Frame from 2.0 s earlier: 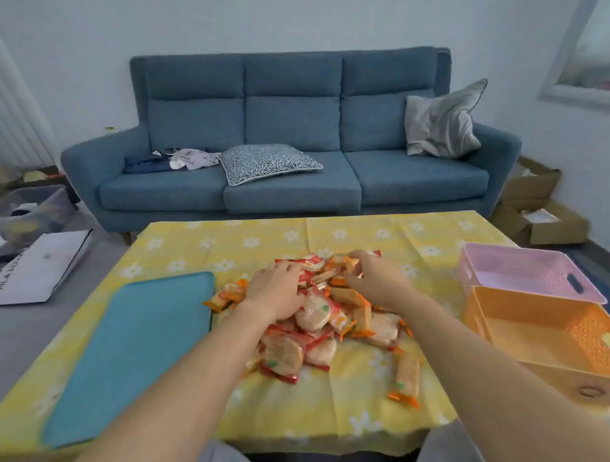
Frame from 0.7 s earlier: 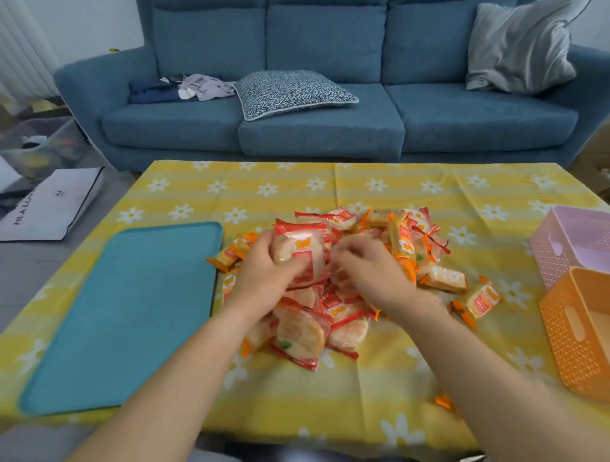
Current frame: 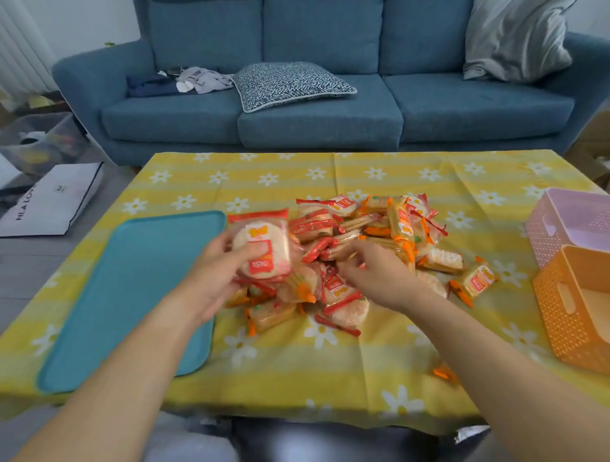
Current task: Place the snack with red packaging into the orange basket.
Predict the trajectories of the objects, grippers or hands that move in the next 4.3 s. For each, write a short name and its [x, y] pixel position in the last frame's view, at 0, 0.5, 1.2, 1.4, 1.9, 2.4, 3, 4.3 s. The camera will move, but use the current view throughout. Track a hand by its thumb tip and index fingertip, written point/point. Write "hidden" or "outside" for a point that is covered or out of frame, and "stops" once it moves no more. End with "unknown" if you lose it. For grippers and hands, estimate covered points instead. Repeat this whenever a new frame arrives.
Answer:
stack of red rice cracker packets: [261, 248] [246, 282] [263, 260] [269, 256] [390, 228] outside [585, 311] hidden
small stack of red rice cracker packets: [345, 307] [338, 293] [326, 262] [339, 256] [481, 229] outside hidden hidden
left hand: [270, 248]/[264, 228] [252, 278]/[255, 276] [264, 250]/[275, 254] [264, 242]/[280, 247] [402, 222]/[398, 220] outside [583, 302]/[565, 304] [575, 270]/[570, 243]
right hand: [344, 270]/[337, 258] [340, 318]/[330, 280] [322, 255]/[312, 258] [341, 243]/[325, 247] [478, 219]/[456, 226] outside [598, 322]/outside [597, 277]/outside

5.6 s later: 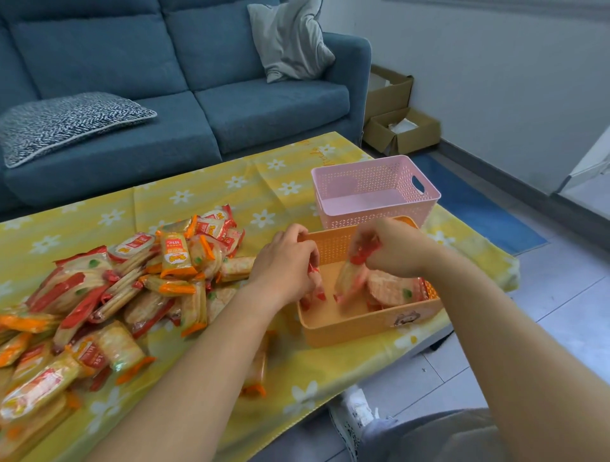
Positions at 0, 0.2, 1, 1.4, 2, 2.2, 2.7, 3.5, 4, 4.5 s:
red rice cracker packet: [313, 284] [312, 283] [323, 272] [327, 273] hidden hidden hidden hidden hidden hidden
red rice cracker packet: [353, 276] [339, 256] hidden hidden hidden hidden hidden hidden hidden hidden
red rice cracker packet: [393, 288] [393, 288] [383, 283] [351, 269] [333, 274] [335, 276] [332, 278] hidden hidden hidden
red rice cracker packet: hidden hidden hidden hidden [371, 279] [369, 283] [363, 250] [343, 271] [345, 271] hidden
red rice cracker packet: hidden hidden hidden hidden hidden hidden [415, 288] [381, 290] [368, 262] [355, 266]
left hand: [317, 275]/[315, 263] [322, 280]/[316, 254] [330, 277]/[330, 261] [330, 277]/[331, 245] [334, 283]/[341, 260] [335, 284]/[342, 260] [336, 283]/[339, 257] [341, 279]/[349, 251] [338, 281]/[348, 246] [339, 277]/[335, 237]
right hand: [371, 262]/[352, 257] [359, 244]/[336, 243] [390, 275]/[377, 261] [343, 256]/[365, 259] [356, 282]/[388, 257] [360, 282]/[393, 252] [380, 246]/[358, 243] [372, 280]/[370, 249] [358, 270]/[365, 245] [372, 267]/[358, 254]

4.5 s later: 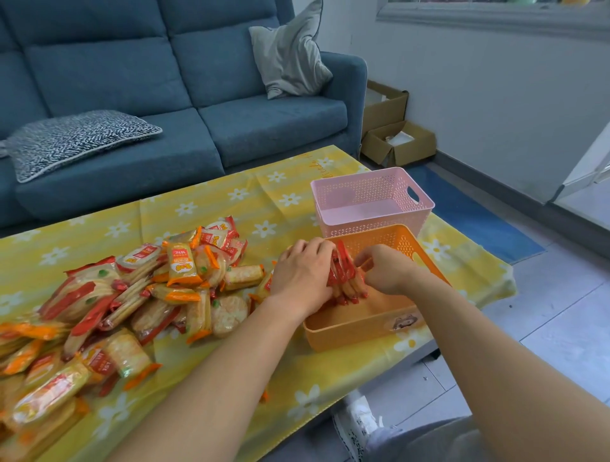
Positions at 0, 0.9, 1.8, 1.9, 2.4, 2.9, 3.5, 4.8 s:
red rice cracker packet: [353, 273] [340, 274] hidden hidden hidden hidden hidden hidden
bunch of red rice cracker packets: hidden [60, 302] [23, 293] [8, 298] outside [118, 272] [347, 273] [362, 267]
stack of red rice cracker packets: hidden [121, 286] [114, 289] [113, 289] [109, 291] [167, 277] [399, 281] [395, 283]
left hand: [338, 284]/[334, 246] [114, 336]/[127, 330] [30, 299]/[29, 297] [9, 298]/[16, 303] outside [130, 284]/[127, 266] [347, 255]/[349, 246] [365, 270]/[362, 248]
right hand: [369, 275]/[355, 262] [221, 326]/[228, 293] [141, 317]/[114, 274] [140, 312]/[109, 265] [128, 300]/[103, 270] [120, 260]/[159, 252] [374, 261]/[391, 234] [388, 270]/[382, 263]

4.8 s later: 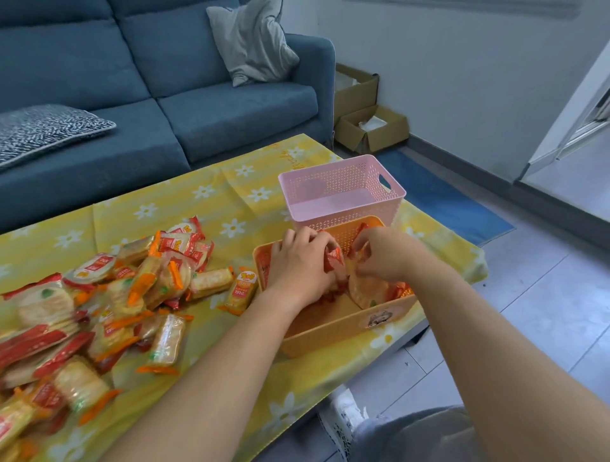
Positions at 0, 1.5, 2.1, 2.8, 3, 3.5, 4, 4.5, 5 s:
bunch of red rice cracker packets: [334, 265] [347, 267] hidden hidden hidden hidden hidden hidden hidden
red rice cracker packet: hidden [374, 254] [374, 249] [372, 233] [374, 225] [364, 217] [362, 247] [373, 255] [373, 255]
left hand: [338, 267]/[334, 244] [351, 270]/[348, 247] [355, 276]/[357, 240] [352, 273]/[352, 243] [354, 273]/[352, 244] [379, 230]/[359, 218] [344, 251]/[351, 243] [235, 277]/[245, 273] [58, 343]/[60, 334]
right hand: [361, 266]/[355, 258] [383, 232]/[385, 231] [395, 241]/[381, 237] [372, 223]/[381, 223] [377, 216]/[383, 214] [382, 203]/[378, 210] [366, 240]/[377, 246] [259, 258]/[255, 253] [166, 286]/[176, 260]

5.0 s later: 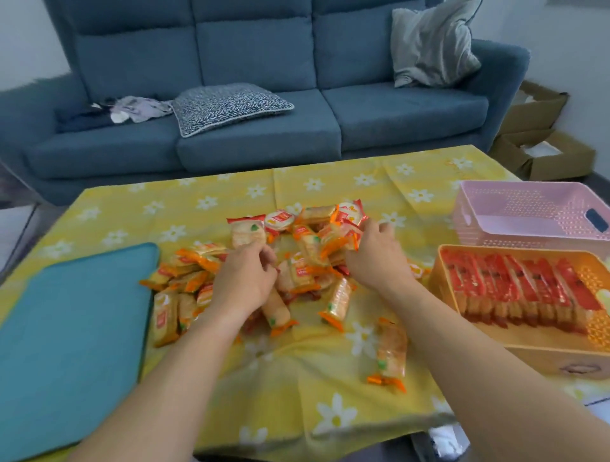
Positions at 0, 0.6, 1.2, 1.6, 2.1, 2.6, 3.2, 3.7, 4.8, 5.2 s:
red rice cracker packet: hidden hidden [329, 206] [324, 231] [232, 245] [167, 230] hidden hidden hidden hidden
bunch of red rice cracker packets: hidden hidden hidden [252, 233] [214, 234] [152, 232] [185, 218] [175, 207] [521, 241] [547, 296]
red rice cracker packet: [278, 221] [278, 221] [278, 221] [278, 221] [278, 221] [278, 221] [272, 217] [266, 214] [604, 223] [602, 264]
left hand: [272, 267]/[275, 261] [277, 276]/[274, 246] [287, 279]/[278, 236] [254, 228]/[252, 223] [232, 236]/[225, 234] [159, 220]/[152, 229] [185, 212]/[198, 211] [171, 199]/[181, 201] [537, 238]/[469, 216] [564, 308]/[512, 245]
right hand: [355, 252]/[362, 233] [345, 246]/[348, 248] [353, 192]/[345, 191] [335, 209]/[327, 211] [269, 221]/[271, 229] [240, 292]/[225, 244] [231, 198]/[226, 218] [260, 203]/[272, 204] [560, 216]/[571, 208] [563, 275]/outside

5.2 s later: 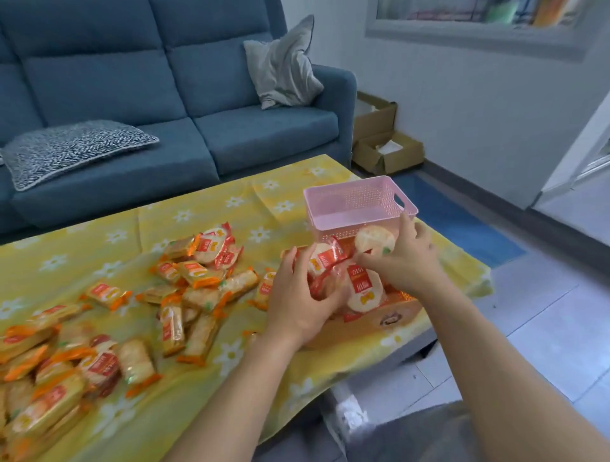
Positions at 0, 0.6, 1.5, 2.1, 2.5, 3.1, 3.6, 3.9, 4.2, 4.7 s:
bunch of red rice cracker packets: [345, 274] [330, 286] hidden hidden hidden hidden hidden hidden hidden hidden
red rice cracker packet: hidden [351, 264] [285, 284] [294, 274] hidden hidden hidden hidden hidden hidden
red rice cracker packet: hidden [336, 305] [328, 304] [328, 276] [315, 291] [310, 302] [307, 293] hidden hidden hidden
red rice cracker packet: hidden hidden hidden hidden hidden [341, 304] [339, 277] [328, 281] [330, 278] [317, 284]
left hand: [350, 282]/[317, 241] [294, 277]/[307, 274] [281, 271]/[271, 258] [296, 279]/[280, 252] [303, 265]/[310, 261] [303, 279]/[315, 267] [305, 291]/[287, 263] [316, 267]/[310, 236] [334, 277]/[327, 248] [321, 276]/[313, 261]
right hand: [354, 255]/[400, 212] [335, 272]/[349, 230] [342, 287]/[326, 291] [355, 265]/[342, 264] [328, 293]/[324, 300] [353, 299]/[345, 289] [351, 264]/[354, 258] [345, 290]/[339, 275] [352, 267]/[342, 255] [360, 283]/[369, 288]

